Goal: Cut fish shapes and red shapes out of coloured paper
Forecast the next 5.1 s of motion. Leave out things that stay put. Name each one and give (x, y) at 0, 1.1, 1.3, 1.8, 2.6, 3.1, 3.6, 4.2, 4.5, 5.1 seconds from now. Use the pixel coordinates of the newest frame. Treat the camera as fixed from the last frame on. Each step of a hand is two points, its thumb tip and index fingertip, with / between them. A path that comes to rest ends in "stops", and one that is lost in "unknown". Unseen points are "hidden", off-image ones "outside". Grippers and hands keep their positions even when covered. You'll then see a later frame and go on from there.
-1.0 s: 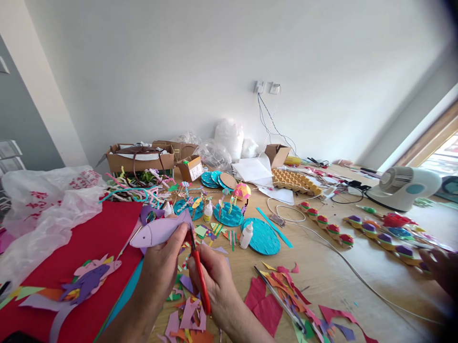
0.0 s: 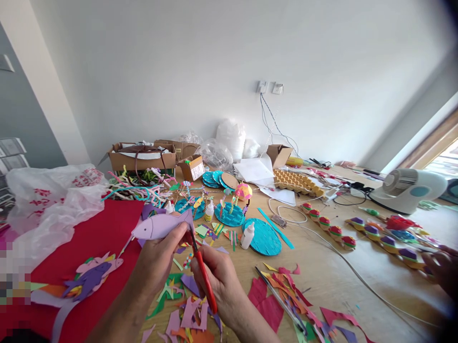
lilac paper fish: (162, 226) (162, 224) (162, 225) (162, 221) (164, 221) (169, 230) (182, 233) (182, 248) (182, 250) (184, 254)
red-handled scissors: (202, 265) (202, 266) (202, 267) (202, 267) (201, 267) (204, 262) (212, 255) (208, 259) (205, 261) (206, 263)
left hand: (186, 222)/(185, 226) (183, 225)/(183, 231) (183, 226)/(185, 233) (180, 226)/(182, 230) (182, 225)/(183, 231) (177, 218)/(172, 218) (187, 227)/(184, 221) (189, 226)/(184, 239) (192, 227)/(185, 240) (195, 228)/(188, 242)
right hand: (191, 260)/(199, 277) (189, 259)/(202, 278) (189, 260)/(203, 279) (190, 261)/(206, 278) (185, 262)/(205, 277) (194, 258)/(203, 273) (198, 249)/(207, 268) (191, 254)/(204, 270) stops

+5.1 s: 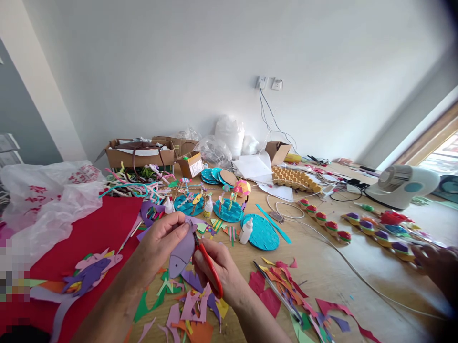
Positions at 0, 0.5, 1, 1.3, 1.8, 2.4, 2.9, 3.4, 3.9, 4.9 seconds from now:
lilac paper fish: (183, 249) (183, 248) (182, 248) (180, 248) (178, 252) (169, 256) (166, 259) (163, 262) (171, 290) (187, 254)
red-handled scissors: (205, 257) (205, 257) (204, 257) (205, 257) (204, 259) (203, 262) (202, 264) (203, 266) (210, 293) (231, 245)
left hand: (194, 224)/(188, 238) (192, 223)/(187, 238) (190, 222)/(185, 237) (188, 221)/(183, 236) (189, 225)/(180, 238) (186, 227)/(179, 239) (187, 230)/(177, 242) (186, 234)/(179, 244) (197, 265)/(191, 271) (200, 259)/(197, 260)
right hand: (188, 248)/(200, 266) (187, 249)/(201, 267) (189, 248)/(200, 270) (188, 249)/(202, 270) (187, 251)/(202, 270) (187, 256)/(202, 272) (185, 256)/(203, 273) (185, 259)/(204, 274) (193, 290)/(210, 306) (210, 263)/(221, 253)

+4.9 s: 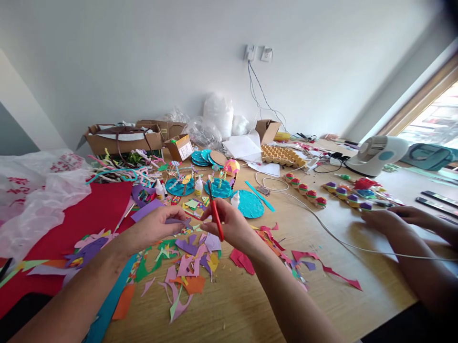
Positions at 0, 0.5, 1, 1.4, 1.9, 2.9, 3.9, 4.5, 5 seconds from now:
lilac paper fish: (176, 223) (183, 196) (179, 185) (180, 185) (176, 185) (165, 178) (165, 178) (167, 178) (169, 179)
red-handled scissors: (215, 212) (215, 191) (212, 188) (211, 189) (210, 188) (205, 223) (199, 219) (201, 220) (202, 224)
left hand: (188, 226)/(186, 227) (169, 187)/(169, 183) (193, 192)/(191, 199) (193, 191)/(190, 200) (190, 194)/(188, 198) (183, 194)/(183, 197) (184, 191)/(185, 195) (186, 191)/(186, 194) (188, 195)/(188, 198)
right hand: (196, 227)/(207, 219) (197, 202)/(206, 198) (190, 197)/(201, 193) (192, 198)/(203, 194) (188, 198)/(201, 194) (192, 220)/(204, 231) (184, 214)/(198, 228) (188, 217)/(198, 229) (190, 222)/(202, 233)

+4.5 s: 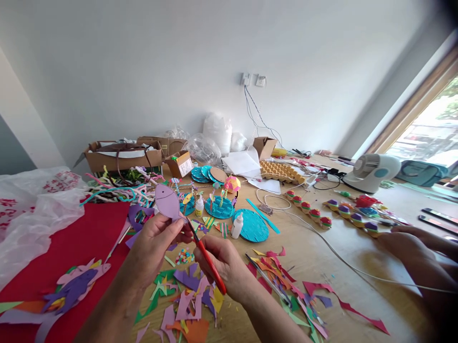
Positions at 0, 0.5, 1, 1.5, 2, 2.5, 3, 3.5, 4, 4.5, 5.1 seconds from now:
lilac paper fish: (170, 205) (172, 207) (174, 208) (174, 209) (176, 211) (177, 212) (178, 212) (180, 213) (181, 213) stops
red-handled scissors: (205, 253) (207, 257) (208, 260) (209, 260) (211, 262) (212, 263) (211, 263) (210, 263) (211, 263) stops
left hand: (189, 220)/(190, 222) (192, 225)/(192, 228) (192, 229)/(193, 232) (192, 232)/(192, 235) (193, 234)/(195, 235) (194, 235)/(195, 235) (193, 233)/(196, 234) (191, 229)/(193, 233) (190, 230)/(192, 234) (190, 231)/(193, 237) (185, 225)/(185, 234)
right hand: (191, 250)/(203, 264) (194, 255)/(207, 269) (196, 259)/(211, 273) (197, 260)/(209, 274) (199, 264)/(211, 277) (198, 262)/(214, 278) stops

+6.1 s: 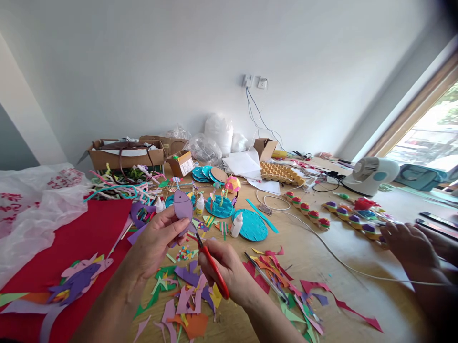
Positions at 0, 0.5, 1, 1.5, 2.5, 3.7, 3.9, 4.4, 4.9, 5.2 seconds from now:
lilac paper fish: (184, 210) (186, 212) (185, 212) (184, 216) (183, 217) (185, 218) stops
left hand: (192, 219)/(189, 222) (197, 220)/(190, 224) (198, 220)/(192, 223) (198, 222)/(191, 231) (198, 223)/(192, 230) (201, 224)/(194, 233) stops
right hand: (194, 255)/(207, 268) (193, 243)/(198, 261) (195, 243)/(198, 261) (197, 242)/(200, 261) (191, 245)/(200, 262) (194, 246)/(205, 264) (196, 245)/(200, 262) (196, 246)/(204, 264) (196, 246)/(207, 266) (200, 248)/(202, 264)

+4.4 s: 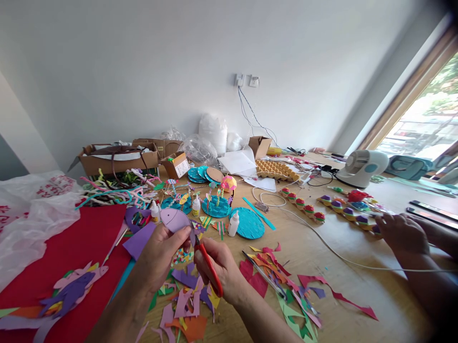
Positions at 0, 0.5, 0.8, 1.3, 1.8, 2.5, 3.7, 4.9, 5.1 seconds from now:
red-handled scissors: (204, 255) (205, 256) (206, 257) (206, 258) (206, 257) (207, 258) (215, 240) (202, 251) (203, 251)
right hand: (189, 249)/(199, 265) (189, 249)/(202, 267) (193, 250)/(197, 266) (195, 254)/(203, 267) (193, 251)/(201, 266) (192, 250)/(203, 267) (205, 232)/(207, 250) (188, 251)/(201, 261) (186, 252)/(202, 261)

